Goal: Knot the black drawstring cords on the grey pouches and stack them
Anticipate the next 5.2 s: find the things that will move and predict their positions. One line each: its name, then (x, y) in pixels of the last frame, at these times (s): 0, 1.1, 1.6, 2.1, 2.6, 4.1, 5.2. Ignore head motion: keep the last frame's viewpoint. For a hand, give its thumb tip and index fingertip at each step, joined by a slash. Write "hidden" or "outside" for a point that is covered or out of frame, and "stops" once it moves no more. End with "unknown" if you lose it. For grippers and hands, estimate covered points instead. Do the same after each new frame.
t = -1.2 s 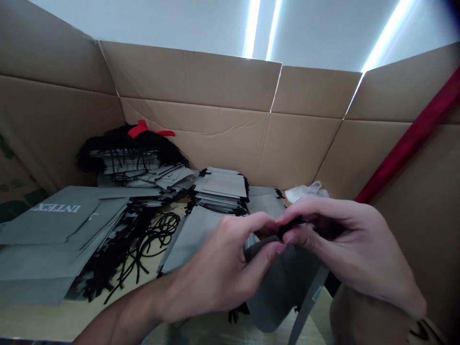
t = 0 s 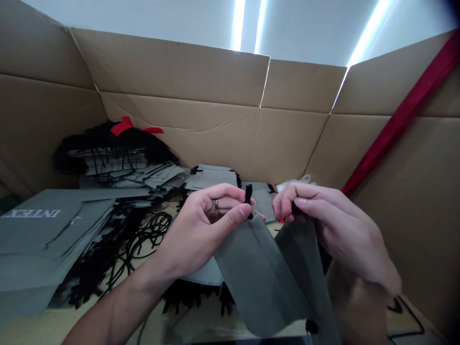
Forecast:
grey pouch with black drawstring: (259, 278) (241, 264) (242, 271) (238, 275) (239, 275) (236, 274) (235, 289)
grey pouch with white logo: (305, 268) (278, 276) (285, 284) (277, 281) (276, 284) (275, 276) (274, 271)
left hand: (264, 208)/(252, 207) (249, 210)/(260, 212) (243, 221)/(254, 221) (246, 232)/(250, 233) (246, 230)/(249, 228) (244, 226)/(245, 223) (239, 230)/(247, 234)
right hand: (286, 198)/(284, 219) (262, 212)/(262, 210) (261, 219)/(261, 214) (260, 220)/(257, 223) (261, 221)/(260, 227) (260, 212)/(259, 222) (260, 225)/(260, 233)

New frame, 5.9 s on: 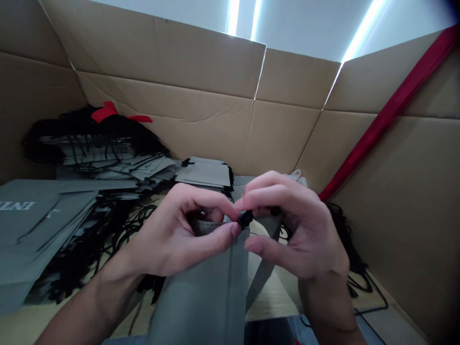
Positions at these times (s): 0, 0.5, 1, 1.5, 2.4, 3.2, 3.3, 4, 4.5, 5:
grey pouch with black drawstring: (205, 292) (203, 294) (189, 285) (209, 274) (201, 292) (204, 293) (213, 286) (196, 301) (201, 294) (196, 300)
grey pouch with white logo: (263, 264) (286, 285) (279, 281) (277, 270) (280, 274) (279, 280) (281, 274) (276, 278) (278, 271) (274, 276)
left hand: (240, 225)/(232, 238) (249, 239)/(239, 255) (242, 235)/(216, 255) (245, 226)/(227, 246) (244, 229)/(241, 253) (245, 235)/(238, 260) (245, 228)/(234, 255) (250, 244)/(220, 267) (241, 225)/(229, 252) (245, 234)/(221, 258)
right hand: (239, 248)/(236, 214) (236, 253)/(241, 237) (232, 255)/(232, 227) (242, 233)/(249, 216) (236, 247)/(236, 219) (253, 257)/(245, 215) (250, 244)/(246, 203) (255, 246)/(256, 225) (254, 245)/(241, 194) (261, 242)/(254, 218)

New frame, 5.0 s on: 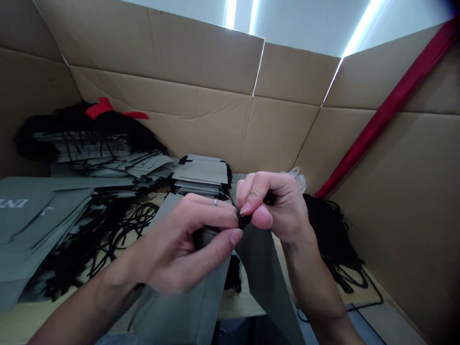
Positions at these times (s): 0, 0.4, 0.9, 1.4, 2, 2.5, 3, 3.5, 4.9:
grey pouch with black drawstring: (185, 297) (179, 301) (207, 248) (213, 256) (207, 252) (207, 256) (219, 259) (222, 280) (212, 276)
grey pouch with white logo: (266, 273) (263, 284) (265, 256) (266, 257) (265, 252) (250, 263) (268, 253) (258, 250) hidden
left hand: (238, 231)/(214, 255) (238, 236)/(220, 256) (232, 207)/(229, 224) (241, 206)/(238, 211) (238, 205)/(238, 212) (235, 208)/(237, 221) (243, 208)/(221, 228) (250, 213)/(243, 230) (243, 204)/(230, 222)
right hand: (253, 239)/(248, 214) (249, 233)/(248, 220) (231, 204)/(242, 192) (240, 198)/(240, 196) (232, 208)/(238, 200) (229, 197)/(241, 204) (245, 198)/(236, 183) (236, 213)/(241, 206) unknown

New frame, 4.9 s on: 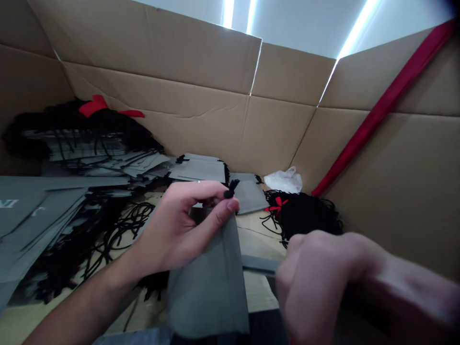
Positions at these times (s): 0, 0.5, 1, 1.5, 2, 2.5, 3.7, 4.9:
grey pouch with black drawstring: (208, 273) (204, 268) (212, 259) (219, 273) (209, 283) (215, 280) (206, 291) (211, 257)
grey pouch with white logo: hidden hidden hidden (260, 265) (254, 275) (266, 265) (283, 280) (288, 255)
left hand: (239, 202)/(226, 220) (234, 197)/(232, 206) (232, 199)/(235, 220) (239, 202)/(240, 226) (246, 206)/(234, 238) (247, 209)/(239, 235) (250, 233)/(236, 259) (227, 183)/(230, 203)

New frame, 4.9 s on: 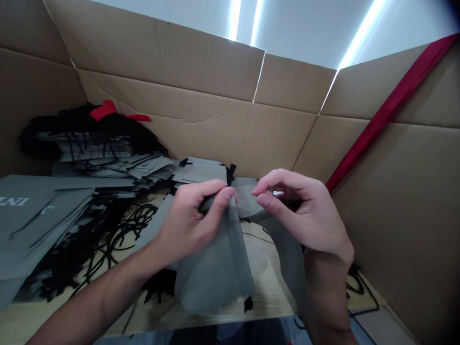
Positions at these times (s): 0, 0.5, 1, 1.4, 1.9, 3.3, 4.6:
grey pouch with black drawstring: (213, 259) (227, 200) (215, 230) (206, 259) (212, 243) (218, 261) (229, 275)
grey pouch with white logo: (289, 259) (285, 251) (273, 258) (261, 252) stops
left hand: (231, 188)/(232, 207) (201, 158)/(190, 149) (228, 219)/(234, 217) (245, 205)/(244, 201) (239, 200)/(241, 197) (225, 213)/(229, 216) (242, 218)/(240, 201)
right hand: (252, 200)/(255, 197) (254, 191)/(258, 199) (238, 200)/(237, 190) (238, 197)/(240, 193) (241, 198)/(242, 195) (240, 214)/(239, 211) (246, 203)/(251, 204)

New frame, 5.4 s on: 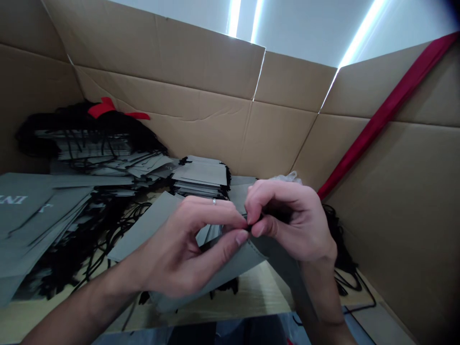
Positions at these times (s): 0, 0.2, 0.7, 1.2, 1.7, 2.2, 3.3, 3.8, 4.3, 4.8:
grey pouch with black drawstring: (212, 273) (213, 283) (222, 257) (217, 271) (225, 283) (216, 288) (218, 279) (227, 275) (215, 287) (252, 288)
grey pouch with white logo: (289, 273) (293, 279) (290, 269) (286, 265) (287, 262) (289, 262) (295, 260) (287, 249) (289, 255) (283, 259)
left hand: (246, 234)/(247, 248) (243, 239)/(247, 256) (239, 217)/(239, 226) (248, 224)/(232, 248) (248, 215)/(244, 237) (250, 226)/(246, 243) (244, 227)/(239, 244) (252, 234)/(226, 256) (246, 217)/(240, 243) (251, 236)/(238, 258)
right hand: (238, 245)/(250, 228) (243, 243)/(255, 228) (236, 217)/(249, 204) (246, 211)/(256, 210) (236, 230)/(244, 214) (236, 229)/(238, 223) (249, 223)/(250, 202) (249, 217)/(254, 215) (235, 239)/(237, 217) (258, 245)/(253, 219)

